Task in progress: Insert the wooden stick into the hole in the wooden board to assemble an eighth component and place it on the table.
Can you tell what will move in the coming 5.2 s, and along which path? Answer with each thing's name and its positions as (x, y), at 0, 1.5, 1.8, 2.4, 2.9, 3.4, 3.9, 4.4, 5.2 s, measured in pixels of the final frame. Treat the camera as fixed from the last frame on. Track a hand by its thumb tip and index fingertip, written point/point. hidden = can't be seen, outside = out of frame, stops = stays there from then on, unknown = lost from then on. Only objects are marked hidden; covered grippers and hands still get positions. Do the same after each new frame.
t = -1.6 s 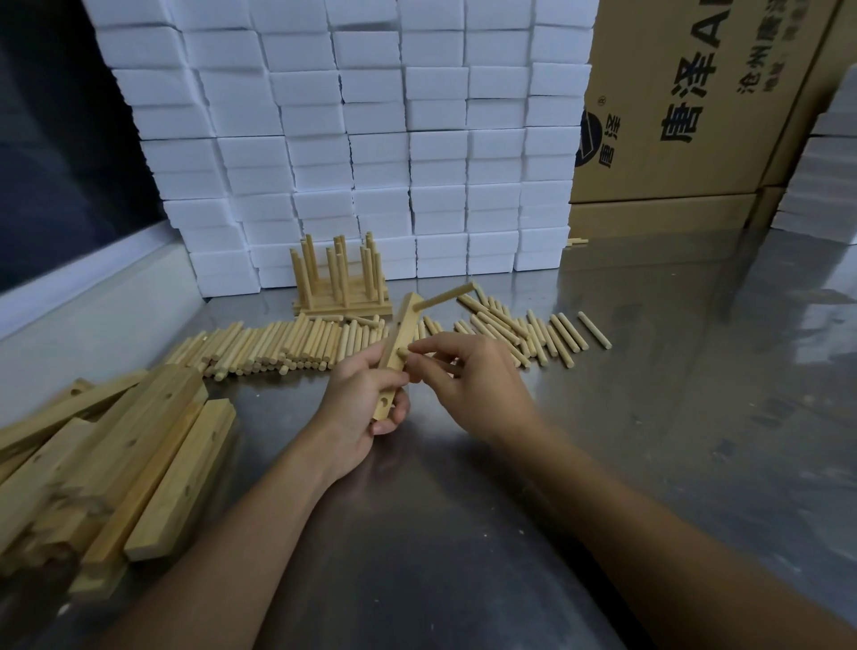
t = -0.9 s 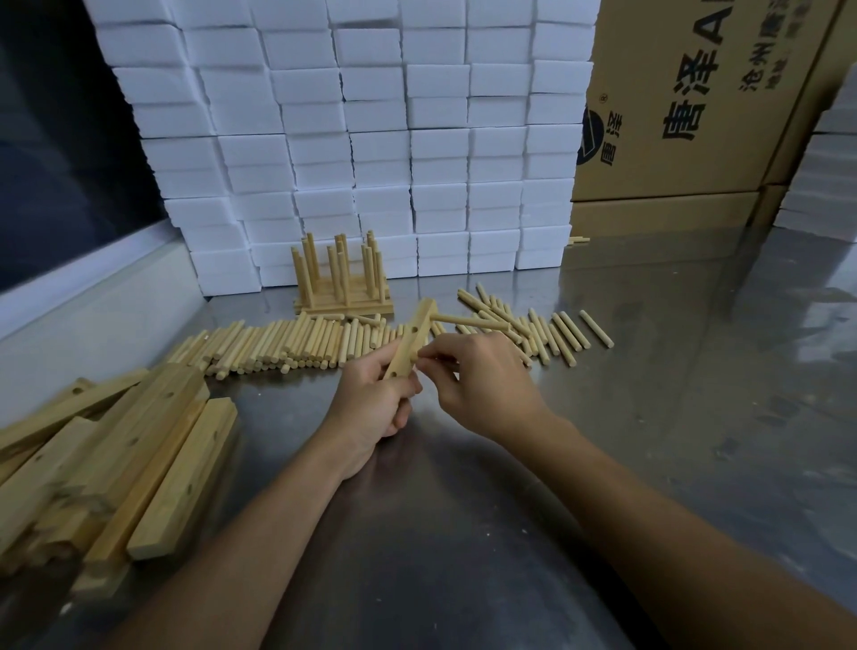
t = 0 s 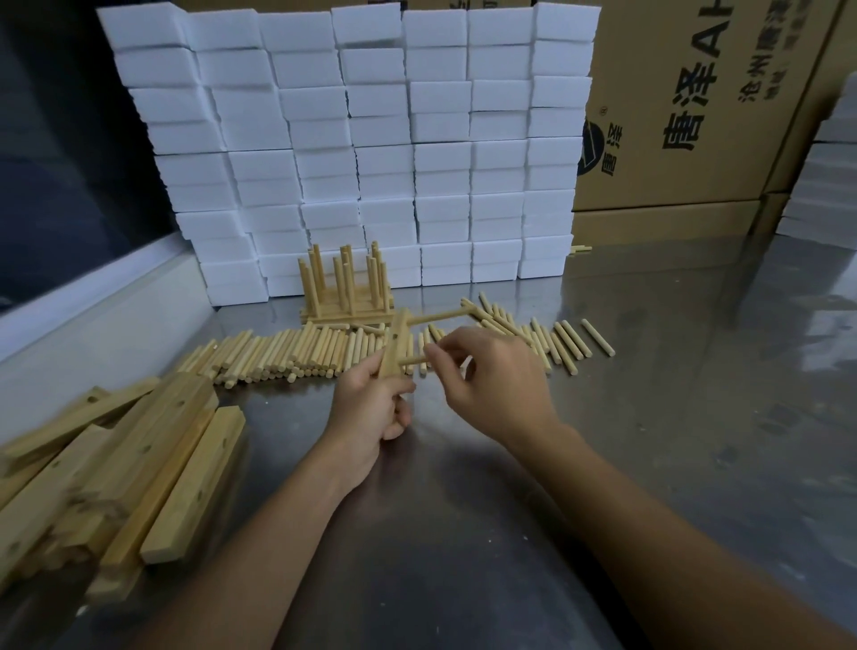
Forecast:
wooden board with holes: (394, 354) (360, 362) (360, 359) (353, 355) (353, 357) (354, 358) (359, 355) (358, 353) (378, 355)
wooden stick: (426, 359) (389, 326) (388, 324) (371, 310) (369, 309) (371, 309) (380, 310) (378, 312) (411, 325)
wooden stick: hidden (494, 355) (489, 344) (458, 332) (467, 361) (481, 352) (421, 352) (402, 362) (413, 367)
left hand: (408, 385)/(418, 351) (360, 353)/(378, 356) (352, 349)/(378, 353) (342, 345)/(368, 369) (339, 344)/(371, 366) (338, 344)/(372, 365) (344, 341)/(383, 363) (342, 344)/(386, 359) (357, 343)/(395, 364)
right hand: (430, 342)/(438, 354) (500, 363)/(510, 366) (498, 343)/(501, 348) (489, 318)/(480, 332) (487, 313)/(465, 331) (478, 331)/(457, 326) (435, 337)/(421, 354) (413, 354)/(409, 355) (409, 361)/(414, 366)

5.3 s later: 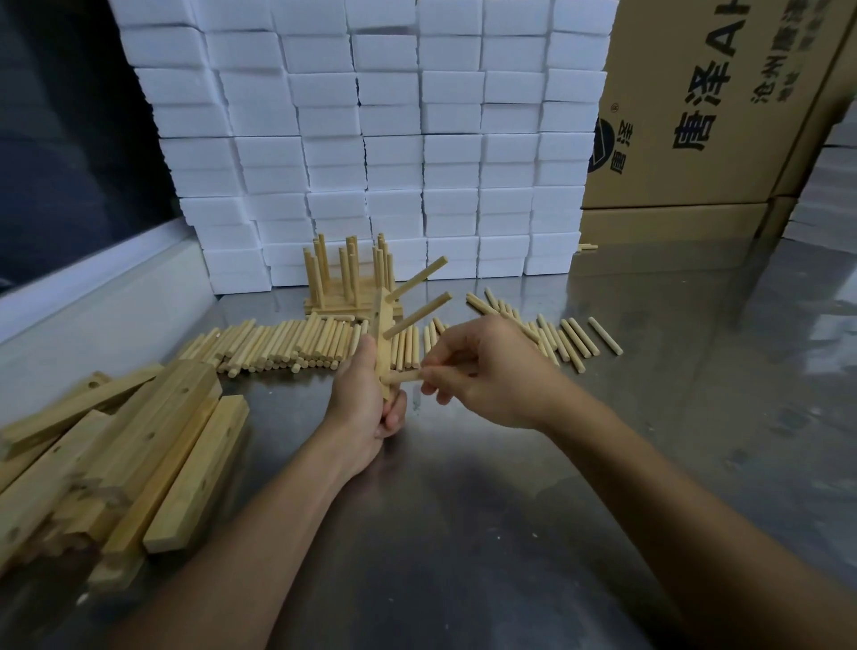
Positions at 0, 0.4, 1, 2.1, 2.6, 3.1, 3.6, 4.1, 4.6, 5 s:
wooden board with holes: (383, 346) (391, 344) (395, 344) (365, 337) (400, 354) (404, 354) (439, 316) (440, 274) (434, 286) (432, 283)
wooden stick: (418, 315) (430, 321) (442, 330) (395, 295) (413, 304) (422, 303) (454, 274) (440, 243) (437, 258) (433, 255)
wooden stick: (418, 374) (423, 378) hidden (442, 321) (464, 313) (476, 304) (500, 279) (475, 234) (471, 252) (466, 252)
left hand: (365, 335)/(397, 353) (373, 332)/(406, 363) (378, 334)/(411, 357) (391, 332)/(400, 343) (395, 344)/(390, 347) (404, 349)/(399, 344) (400, 353)/(384, 357) (404, 366)/(390, 385) stops
right hand: (426, 365)/(424, 373) (405, 375)/(418, 381) (408, 379)/(421, 385) (417, 354)/(427, 355) (458, 347)/(456, 351) (440, 357)/(433, 348) (463, 318)/(464, 330) (466, 273)/(462, 272) (458, 276)/(452, 277) (445, 290)/(446, 289)

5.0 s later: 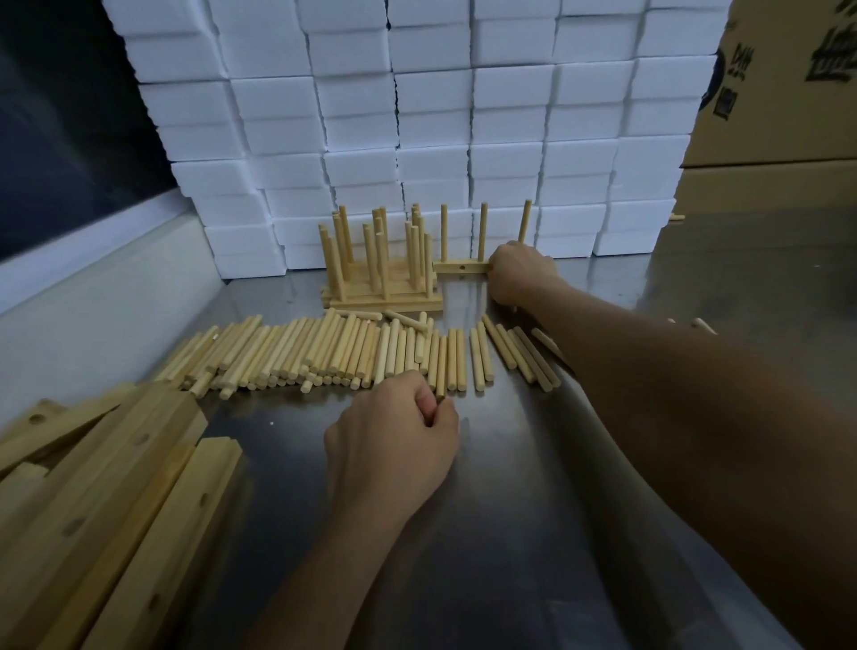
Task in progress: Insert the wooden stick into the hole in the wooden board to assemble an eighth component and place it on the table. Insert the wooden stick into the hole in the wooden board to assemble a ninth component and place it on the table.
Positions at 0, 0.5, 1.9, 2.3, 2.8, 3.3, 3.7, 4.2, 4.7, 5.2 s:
wooden board with holes: (479, 268) (479, 266) (502, 286) stops
wooden stick: (482, 232) (483, 230) (503, 242) stops
wooden stick: (524, 228) (524, 225) (551, 240) stops
wooden board with holes: (169, 553) (169, 553) (274, 496) (313, 474) (354, 454) (420, 449) (419, 472) (439, 458) (431, 452) (459, 469)
wooden stick: hidden hidden hidden hidden (589, 385) (584, 361) (604, 372) (589, 382) (544, 355) (527, 388)
left hand: (449, 390)/(432, 417) (447, 390)/(430, 417) (379, 416)/(360, 436) (383, 433)/(381, 412) (390, 404)/(383, 376) (444, 359)/(447, 383) (432, 342)/(455, 395) (452, 375)/(476, 373) (447, 362)/(469, 362) (482, 377)/(510, 350)
right hand: (494, 275)/(496, 274) (487, 268)/(492, 253) (590, 364)/(588, 348) (596, 385)/(597, 382) (589, 385)/(598, 395) (581, 373)/(573, 379) (574, 353)/(566, 378) (556, 354)/(548, 381) (552, 373)/(551, 342) (518, 379)/(506, 358)

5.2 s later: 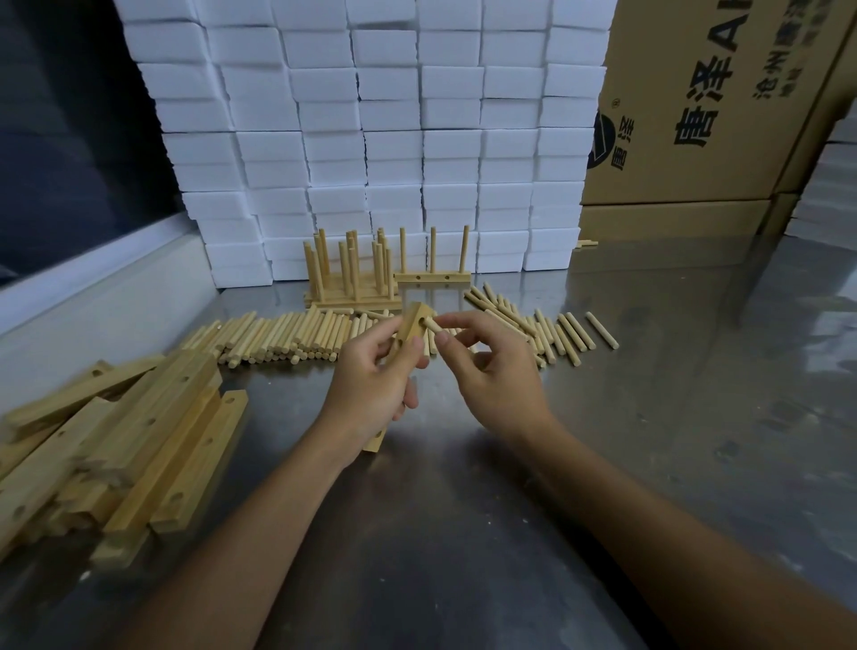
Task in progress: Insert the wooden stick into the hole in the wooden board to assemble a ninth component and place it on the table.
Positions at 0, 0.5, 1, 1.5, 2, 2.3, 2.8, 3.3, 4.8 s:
wooden board with holes: (398, 371) (406, 365) (414, 365) (413, 365) (412, 359) (385, 351) (377, 364) (383, 360) (424, 342)
wooden stick: (446, 338) (462, 349) (474, 356) (472, 351) (471, 347) (430, 299) (396, 290) (405, 289) (481, 307)
wooden stick: hidden hidden hidden hidden hidden (513, 344) (516, 350) (499, 353) (451, 357)
left hand: (417, 331)/(432, 311) (428, 346)/(442, 327) (437, 354)/(437, 325) (434, 352)/(438, 328) (420, 365)/(416, 383) (384, 344)/(395, 369) (392, 355)/(400, 358) (389, 366)/(402, 358) (429, 360)/(449, 350)
right hand: (440, 331)/(433, 320) (443, 340)/(444, 335) (446, 339)/(442, 349) (448, 337)/(444, 356) (472, 325)/(457, 345) (526, 332)/(524, 342) (518, 358)/(527, 359) (494, 363)/(500, 353) (438, 348)/(438, 363)

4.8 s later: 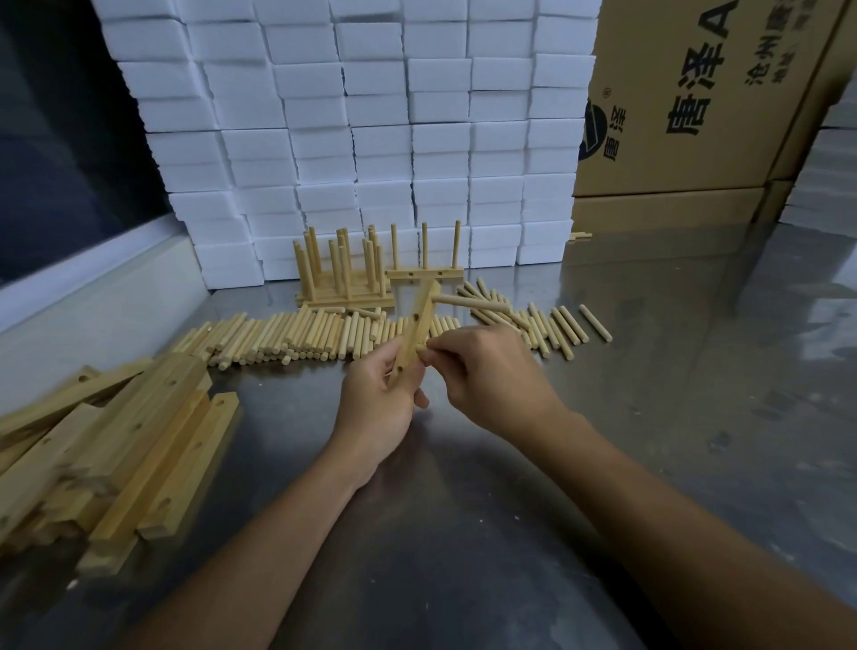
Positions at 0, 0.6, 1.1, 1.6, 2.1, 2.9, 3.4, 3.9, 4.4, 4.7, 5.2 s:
wooden board with holes: (414, 339) (421, 340) (418, 345) (378, 355) (369, 357) (369, 353) (365, 351) (372, 347) (381, 349) (382, 348) (379, 341)
wooden stick: (471, 303) (483, 312) (474, 309) (387, 282) (371, 282) (375, 269) (361, 270) (371, 269) (382, 271) (389, 271) (391, 275)
wooden stick: (442, 354) (452, 351) (454, 352) (394, 320) (381, 314) (377, 307) (370, 306) (380, 306) (389, 312) (395, 314) (404, 316)
wooden stick: hidden hidden hidden hidden (470, 354) (487, 338) (460, 351) (428, 354) (421, 367) (415, 368) (414, 358)
left hand: (420, 357)/(440, 347) (428, 358)/(444, 354) (433, 354)/(447, 349) (384, 353)/(396, 349) (376, 350)/(384, 346) (368, 341)/(388, 346) (359, 339)/(380, 345) (365, 340)/(384, 345) (370, 344)/(388, 338) (373, 342)/(390, 327) (370, 345)/(390, 335)
right hand: (428, 346)/(429, 360) (434, 352)/(432, 361) (429, 346)/(445, 346) (476, 308)/(472, 328) (447, 360)/(460, 363) (485, 355)/(484, 342) (428, 352)/(440, 351) (398, 359)/(419, 355) (398, 381)/(416, 375) (393, 376)/(412, 375) (390, 374)/(394, 372)

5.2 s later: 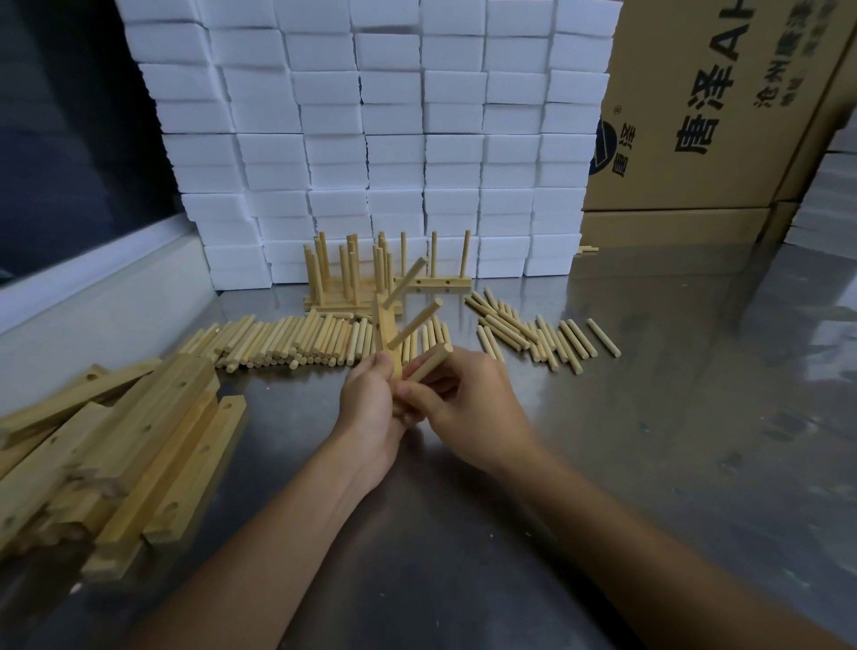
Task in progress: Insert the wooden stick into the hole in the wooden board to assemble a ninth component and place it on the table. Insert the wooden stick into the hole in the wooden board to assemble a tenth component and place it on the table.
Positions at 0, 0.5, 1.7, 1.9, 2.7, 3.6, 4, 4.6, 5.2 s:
wooden board with holes: (390, 348) (379, 348) (400, 363) (407, 359) (439, 282) stops
wooden stick: (404, 283) (386, 280) (365, 303) (368, 305) (404, 264) stops
wooden stick: (415, 324) (405, 321) (420, 320) (422, 315) (433, 257) stops
wooden stick: (426, 367) (423, 367) (469, 337) (473, 326) (465, 248) (465, 256) stops
left hand: (380, 352)/(401, 344) (378, 354)/(405, 352) (369, 342)/(370, 334) (377, 340)/(372, 335) (400, 369)/(377, 382) (397, 370)/(377, 381) (394, 369)/(378, 383) (367, 379)/(330, 373) (301, 366)/(277, 364)
right hand: (401, 383)/(405, 380) (398, 375)/(406, 387) (441, 371)/(442, 359) (454, 364)/(452, 366) (475, 274)/(472, 276) (474, 282)/(475, 283) (470, 288)/(468, 297) (499, 338)/(491, 345) (504, 349)/(497, 356)

